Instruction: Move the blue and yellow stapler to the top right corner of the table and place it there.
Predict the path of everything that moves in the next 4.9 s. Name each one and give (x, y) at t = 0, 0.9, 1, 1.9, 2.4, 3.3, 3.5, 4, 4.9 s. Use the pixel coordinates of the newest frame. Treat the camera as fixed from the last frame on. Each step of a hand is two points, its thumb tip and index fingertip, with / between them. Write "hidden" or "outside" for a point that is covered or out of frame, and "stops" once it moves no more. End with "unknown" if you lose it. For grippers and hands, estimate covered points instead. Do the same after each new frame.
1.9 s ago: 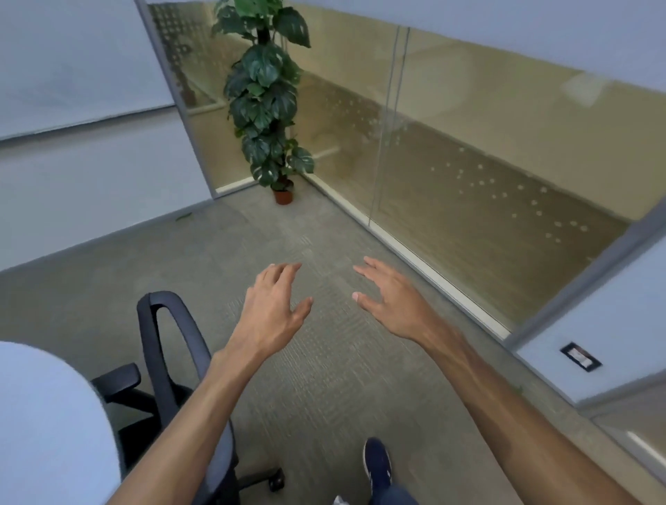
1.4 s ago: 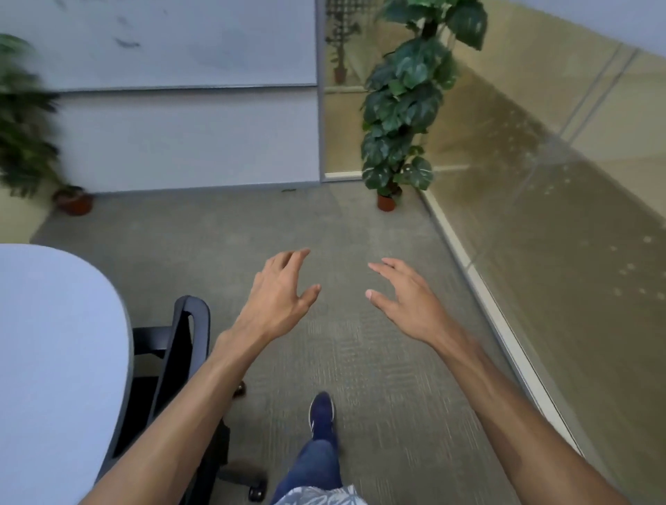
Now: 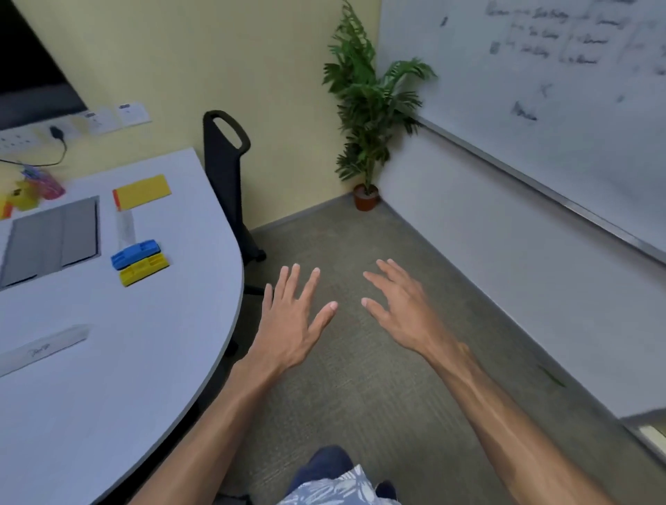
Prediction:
yellow notepad with red strip: (142, 193) (142, 193) (142, 193) (142, 193) (142, 193) (142, 193) (142, 193) (142, 192) (126, 178)
left hand: (331, 303)/(315, 266) (280, 145)/(264, 141) (276, 137)/(260, 135) (223, 99)/(204, 104) (177, 118)/(157, 120) (163, 151)/(151, 161) (164, 167)/(154, 179) (155, 183)/(156, 193) (143, 180)/(138, 178)
right hand: (364, 297)/(366, 267) (302, 147)/(299, 132) (297, 138)/(294, 123) (237, 92)/(224, 86) (182, 104)/(169, 104) (161, 150)/(151, 156) (159, 161)/(149, 166) (151, 171)/(148, 174) (137, 158)/(130, 160)

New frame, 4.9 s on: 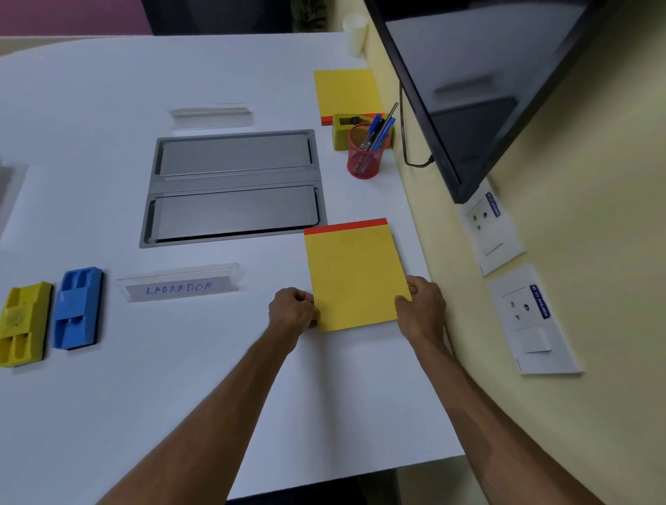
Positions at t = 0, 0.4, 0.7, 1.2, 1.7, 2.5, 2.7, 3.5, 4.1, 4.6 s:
yellow notepad with red strip: (357, 275) (380, 276) (383, 276) stops
blue stapler-like eraser: (78, 307) (78, 307) (78, 307) (78, 307) (78, 307) (78, 307) (79, 294) (235, 300) (372, 226) (381, 208)
left hand: (312, 316)/(316, 307) (340, 313)/(344, 305) (347, 315)/(350, 306) (311, 313)/(302, 296) (116, 368)/(78, 345) (94, 324)/(49, 312) (83, 319)/(44, 309) (210, 334)/(194, 282) (319, 274)/(299, 248) (321, 275)/(299, 248)
right hand: (405, 302)/(406, 285) (414, 311)/(428, 289) (410, 316)/(424, 299) (365, 326)/(368, 301) (198, 355)/(200, 323) (157, 373)/(161, 330) (156, 372)/(159, 330) (235, 323)/(225, 281) (387, 246)/(375, 215) (395, 221)/(385, 196)

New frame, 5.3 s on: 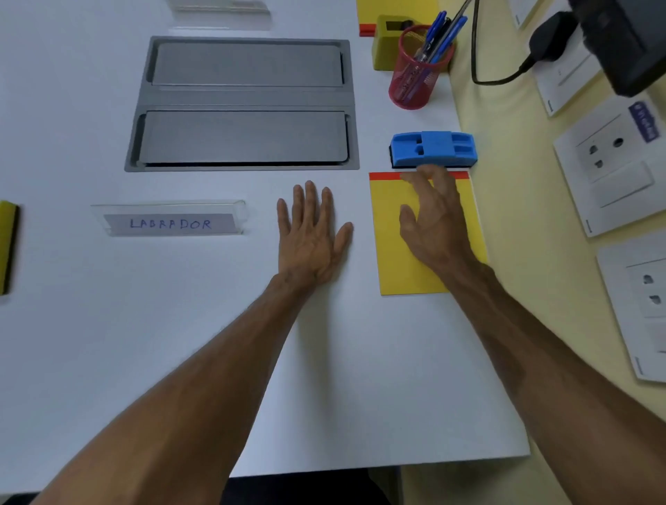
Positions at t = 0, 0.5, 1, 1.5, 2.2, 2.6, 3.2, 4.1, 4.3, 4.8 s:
yellow stapler-like eraser: (7, 246) (7, 246) (7, 246) outside (128, 204) (323, 178) (419, 116) stops
left hand: (347, 223)/(322, 187) (124, 237)/(99, 211) (3, 279)/outside outside (66, 249)/outside (277, 209)/(231, 119) (359, 211)/(336, 176) stops
right hand: (405, 208)/(407, 177) (207, 289)/(189, 271) (61, 317)/(56, 274) (62, 316)/(59, 273) (145, 232)/(107, 160) (326, 201)/(329, 146) (434, 136)/(435, 91) (435, 117)/(428, 99) (435, 118)/(429, 99) (438, 109)/(438, 93)

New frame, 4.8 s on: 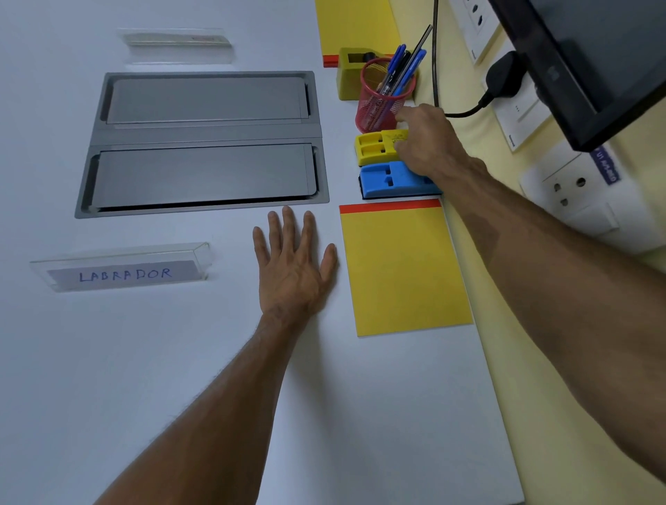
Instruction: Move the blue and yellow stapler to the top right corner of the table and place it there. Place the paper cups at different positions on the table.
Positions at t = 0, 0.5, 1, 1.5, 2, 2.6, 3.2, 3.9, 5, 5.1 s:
left hand: (332, 248)/(303, 212) (331, 252)/(304, 215) (279, 342)/(246, 257) unknown
right hand: (404, 140)/(403, 124) (367, 256)/(369, 235) (348, 333)/(352, 293) outside unknown

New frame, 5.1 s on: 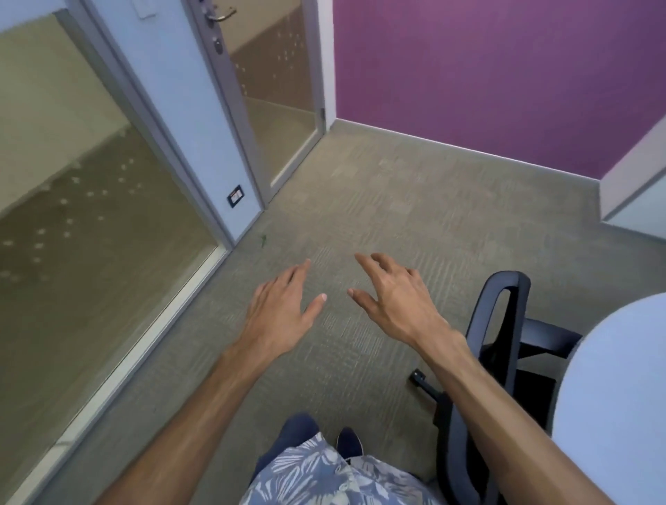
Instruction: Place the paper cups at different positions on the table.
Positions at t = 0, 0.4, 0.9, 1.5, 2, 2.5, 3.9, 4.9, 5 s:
left hand: (325, 286)/(308, 251) (359, 202)/(354, 185) (407, 144)/(411, 127) (545, 102)/(554, 88) (665, 104)/outside outside outside outside outside
right hand: (353, 285)/(362, 249) (390, 205)/(404, 189) (434, 149)/(455, 136) (563, 116)/(590, 109) outside outside outside outside outside

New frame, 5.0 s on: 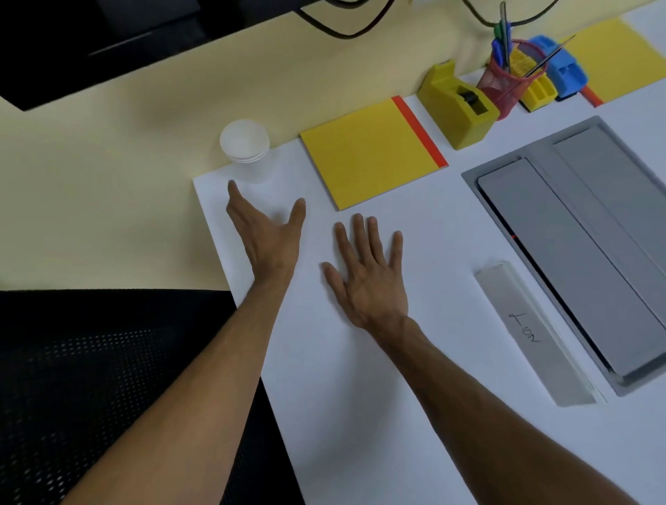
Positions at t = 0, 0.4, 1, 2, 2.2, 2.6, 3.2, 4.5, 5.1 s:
stack of white paper cups: (248, 149) (248, 149) (277, 170) outside outside outside outside hidden hidden
single white paper cup: hidden hidden hidden hidden outside outside outside (658, 479) (658, 479)
left hand: (302, 196)/(231, 179) (281, 148)/(210, 137) (319, 176)/(253, 156) outside outside outside outside unknown
right hand: (331, 264)/(346, 226) (331, 263)/(347, 224) (349, 268)/(367, 226) outside outside outside (636, 491)/outside unknown

